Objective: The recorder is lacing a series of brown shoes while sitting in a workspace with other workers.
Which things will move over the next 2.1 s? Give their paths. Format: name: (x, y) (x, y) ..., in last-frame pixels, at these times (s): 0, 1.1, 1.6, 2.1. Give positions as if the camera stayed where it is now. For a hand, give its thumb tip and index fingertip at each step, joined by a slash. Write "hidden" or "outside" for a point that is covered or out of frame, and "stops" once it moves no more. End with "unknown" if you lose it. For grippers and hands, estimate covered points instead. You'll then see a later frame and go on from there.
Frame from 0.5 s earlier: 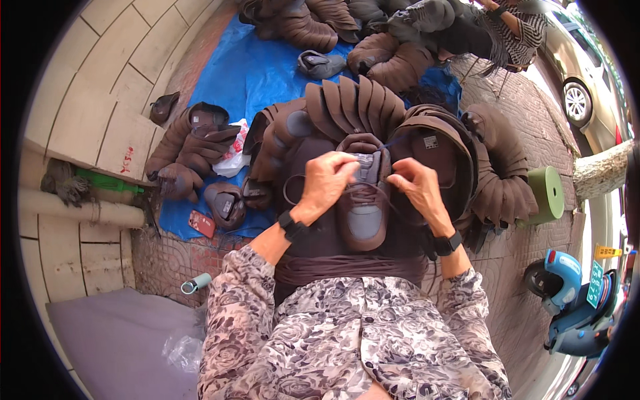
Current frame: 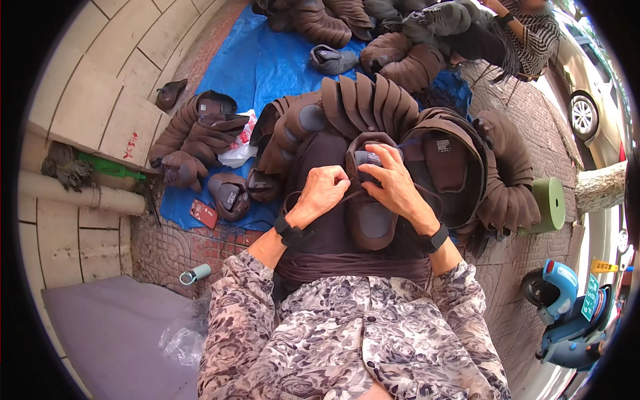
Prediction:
dark brown shoelace: (355, 194) (385, 183) (388, 188) (374, 178)
left hand: (347, 181)/(343, 180) (380, 173)/(387, 171) (387, 178)/(388, 173) (368, 168)/(368, 163)
right hand: (368, 186)/(363, 168) (402, 166)/(400, 146) (397, 184)/(400, 163) (379, 177)/(380, 168)

